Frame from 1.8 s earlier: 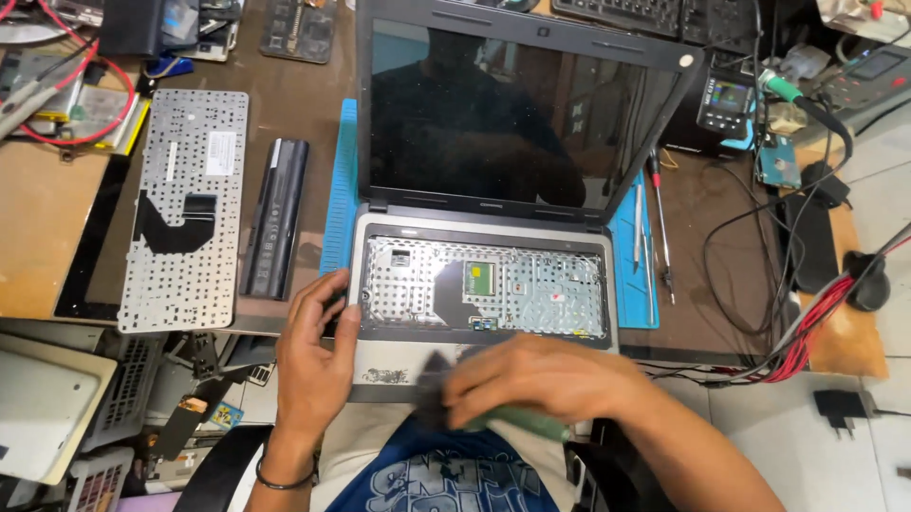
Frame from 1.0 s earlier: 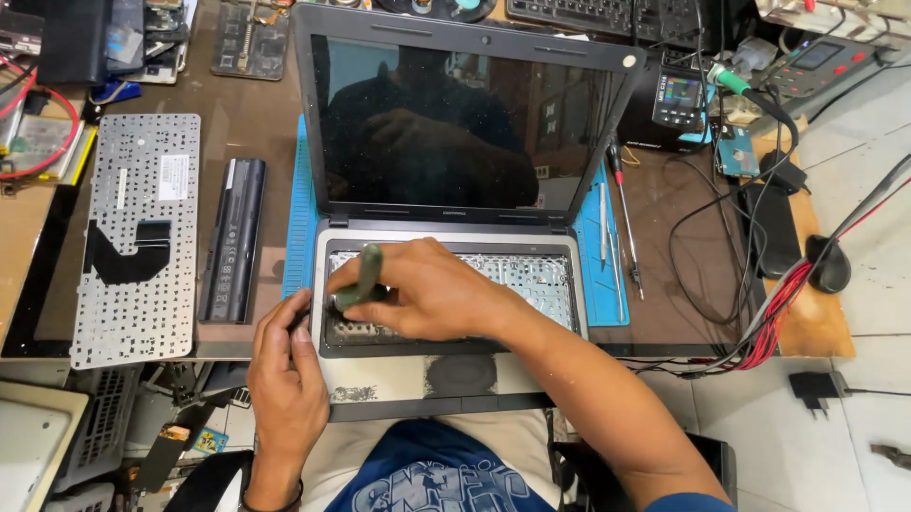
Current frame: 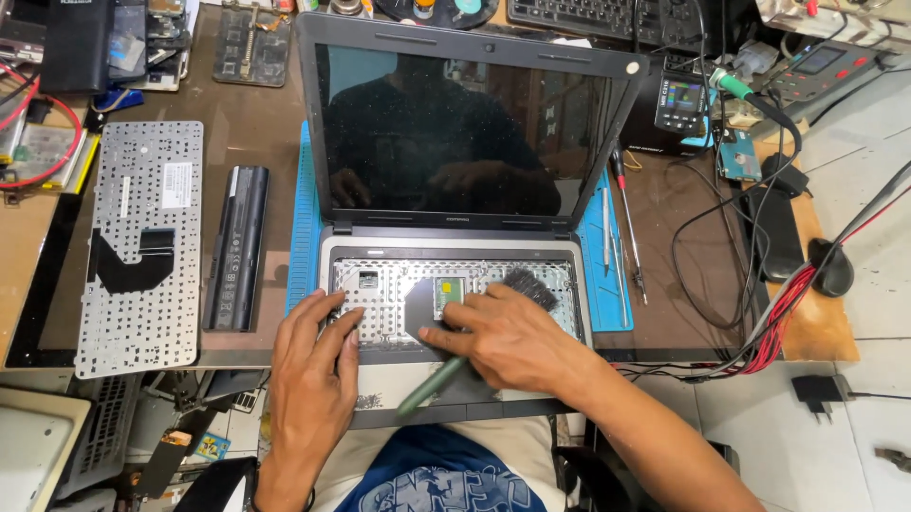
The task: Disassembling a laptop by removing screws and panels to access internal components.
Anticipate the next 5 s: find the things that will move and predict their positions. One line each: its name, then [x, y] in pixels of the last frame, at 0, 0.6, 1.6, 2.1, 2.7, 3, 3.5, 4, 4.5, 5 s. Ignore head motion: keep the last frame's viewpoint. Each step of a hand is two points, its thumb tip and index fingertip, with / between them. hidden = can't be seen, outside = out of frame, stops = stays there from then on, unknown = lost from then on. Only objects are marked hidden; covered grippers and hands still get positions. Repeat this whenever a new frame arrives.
green-handled paintbrush: [477, 348] [472, 309] [477, 320] [484, 343] [590, 307] [666, 309] [639, 281] [675, 278] [746, 277] [709, 266]
left hand: [349, 335]/[361, 311] [394, 330]/[396, 309] [418, 317]/[422, 319] [393, 317]/[399, 316] [441, 323]/[444, 307] [553, 296]/[549, 299] [576, 261]/[577, 262] [610, 268]/[613, 265] [549, 265]/[552, 260] [409, 294]/[401, 285]
right hand: [461, 340]/[422, 330] [469, 314]/[433, 314] [446, 323]/[419, 312] [452, 349]/[457, 346] [567, 293]/[560, 286] [638, 313]/[634, 295] [626, 287]/[625, 272] [640, 275]/[637, 262] [723, 251]/[692, 258] [721, 242]/[675, 254]

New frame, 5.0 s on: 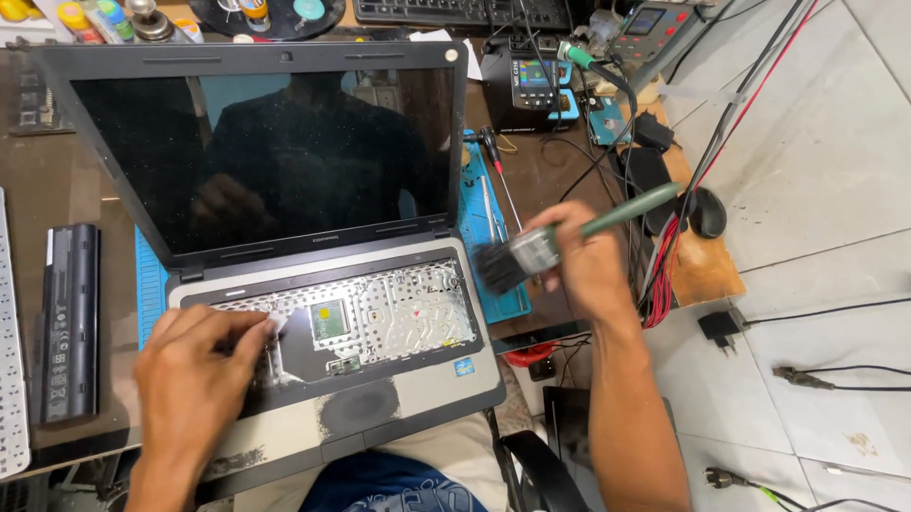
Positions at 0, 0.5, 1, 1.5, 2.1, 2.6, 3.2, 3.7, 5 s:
green-handled paintbrush: [562, 239] [483, 269] [466, 295] [465, 274] [433, 266] [520, 234] [486, 258] [485, 264] [457, 277]
left hand: [271, 330]/[261, 322] [277, 376]/[274, 364] [249, 394]/[252, 374] [244, 393]/[248, 376] [247, 389]/[253, 374] [252, 383]/[260, 373] [233, 388]/[238, 375] [207, 388]/[210, 365] [311, 408]/[313, 366]
right hand: [563, 215]/[535, 232] [457, 286]/[454, 270] [439, 314]/[436, 311] [445, 286]/[446, 286] [418, 290]/[403, 279] [488, 245]/[477, 225] [471, 271]/[462, 259] [453, 279]/[443, 261] [423, 281]/[422, 287]

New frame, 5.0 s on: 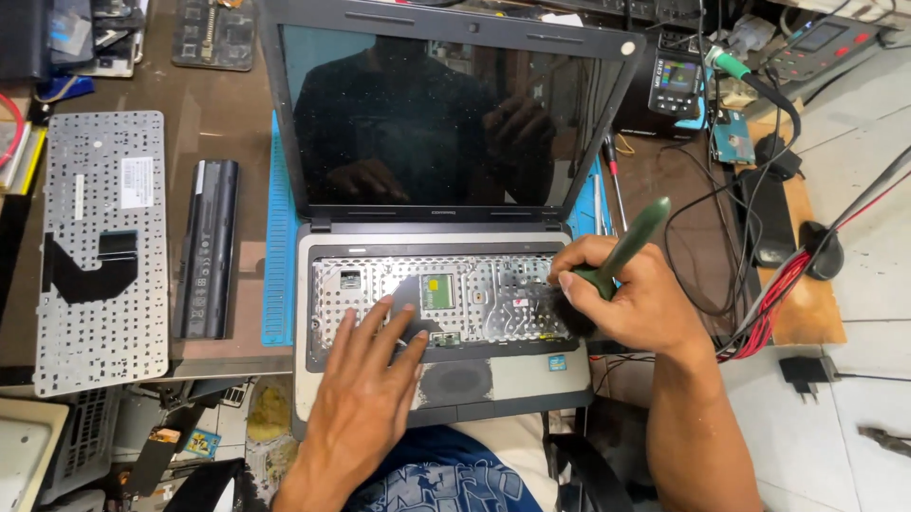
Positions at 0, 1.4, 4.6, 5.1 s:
green-handled paintbrush: [601, 277] [407, 274] [650, 239] [650, 239]
grey and black laptop: [441, 292] [439, 293] [390, 280] [445, 287]
left hand: [417, 373]/[426, 334] [312, 348]/[305, 305] [274, 397]/[338, 333] [433, 426]/[432, 373]
right hand: [565, 274]/[558, 280] [380, 297]/[376, 271] [597, 237]/[602, 241] [620, 255]/[623, 262]

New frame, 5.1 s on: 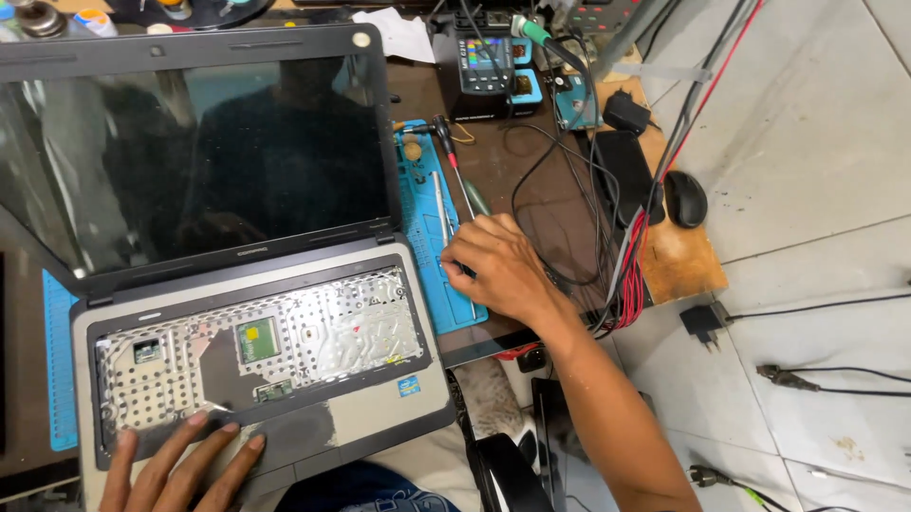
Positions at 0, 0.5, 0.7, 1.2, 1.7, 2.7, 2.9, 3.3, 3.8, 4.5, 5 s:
grey and black laptop: [256, 337] [245, 342] [240, 341] [241, 344] [231, 351] [257, 346] [258, 341] [244, 338] [179, 377] [204, 504] [220, 462]
left hand: [270, 494]/[262, 435] outside/[222, 454] [126, 482]/[113, 447] [30, 378]/[23, 330] [46, 406]/[35, 365] outside/[58, 504] outside/[72, 491] outside/[37, 495] outside outside outside
right hand: [451, 258]/[454, 265] [444, 265]/[444, 267] [421, 266]/[417, 262] [386, 252]/[388, 230] [375, 279]/[374, 249] [447, 426]/[454, 376] [445, 425]/[455, 374] [437, 415]/[462, 351] [376, 403]/[365, 362] outside/[398, 504] [427, 497]/[424, 428]

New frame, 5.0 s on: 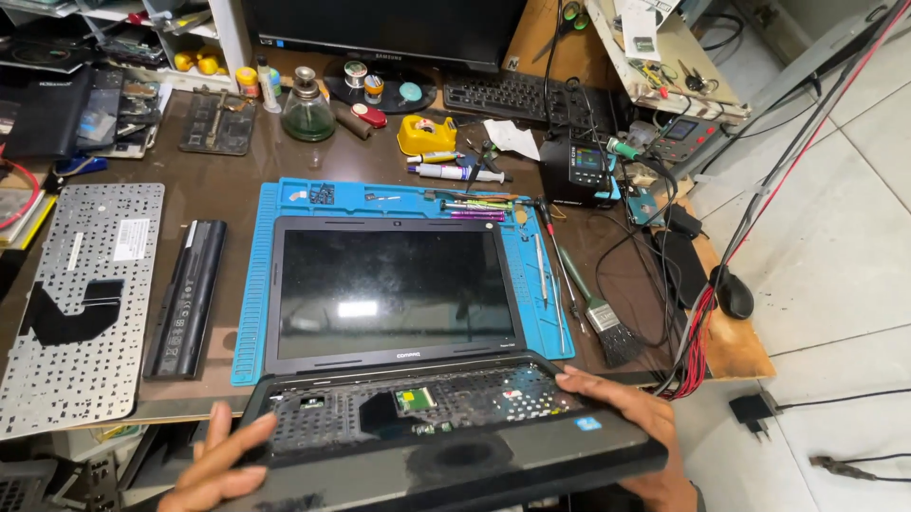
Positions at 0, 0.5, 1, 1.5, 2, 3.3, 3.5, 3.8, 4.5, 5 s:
grey and black laptop: [413, 391] [410, 347] [400, 283] [397, 280] [398, 297] [391, 307] stops
L-shaped memory cover with white label: hidden hidden [445, 297] [436, 292] [436, 310] [420, 308] [421, 309] [425, 308] [438, 298] [351, 297]
rectangular vented hard drive cover: hidden hidden [377, 238] [376, 234] [375, 250] [373, 259] stops
left hand: outside/[271, 481] [243, 396]/[249, 346] [283, 220]/[261, 193] [290, 268]/[260, 245] [293, 291]/[261, 267] [297, 299]/[265, 286] [299, 301]/[264, 286] [364, 323]/[356, 284] [405, 315]/[403, 292] [357, 312]/[361, 304]
right hand: [595, 428]/[584, 383] [567, 356]/[592, 278] [528, 260]/[532, 232] [521, 253]/[524, 242] [520, 268]/[526, 259] [433, 338]/[435, 327] [435, 343]/[433, 330] [442, 345]/[436, 333] [478, 319]/[481, 289] [488, 316]/[497, 271]

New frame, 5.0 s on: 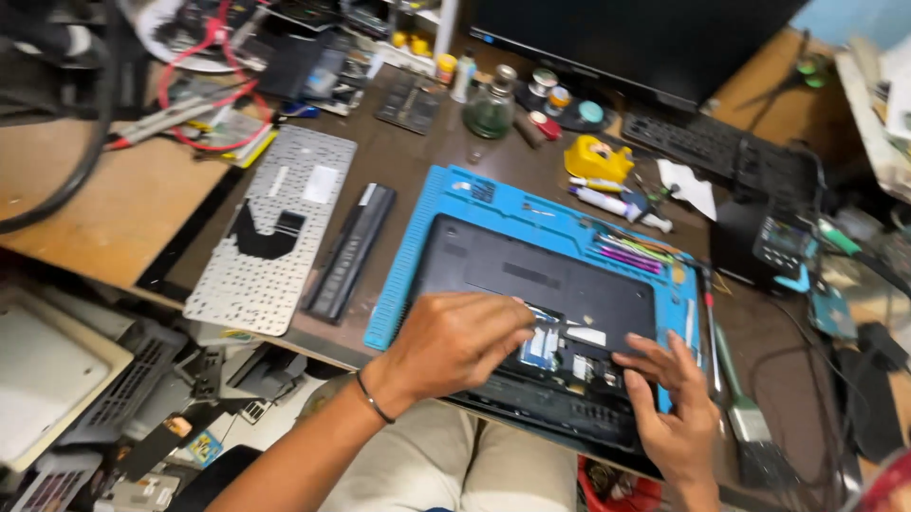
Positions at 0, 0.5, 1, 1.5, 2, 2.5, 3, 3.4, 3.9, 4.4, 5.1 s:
L-shaped memory cover with white label: [520, 310] [258, 195] [175, 243] [204, 222] [204, 222] [204, 222] [204, 222] [204, 222] [204, 222] [204, 222] hidden
rectangular vented hard drive cover: [518, 270] [518, 270] [518, 270] [518, 270] [518, 270] [518, 270] [518, 270] [515, 271] [518, 271] [527, 273] [232, 213]
silver-backed laptop keyboard: [273, 228] [273, 228] [273, 228] [273, 228] [303, 222] [303, 214] stops
left hand: [524, 329]/[526, 320] [218, 214]/[213, 205] [125, 261]/[119, 255] [255, 267]/[204, 237] [277, 273]/[233, 230] [461, 328]/[462, 289] [493, 285]/[497, 232] [498, 286]/[500, 231] [530, 300]/[527, 246] [524, 280]/[523, 246] [240, 208]/[211, 169]
right hand: [634, 376]/[666, 333] [629, 375]/[638, 336] [630, 375]/[629, 343] [630, 374]/[625, 345] [630, 374]/[621, 355] [617, 374]/[613, 357] [558, 305]/[554, 280] [559, 310]/[554, 291] [558, 313]/[554, 298] [569, 300]/[565, 292] [627, 353]/[614, 333]

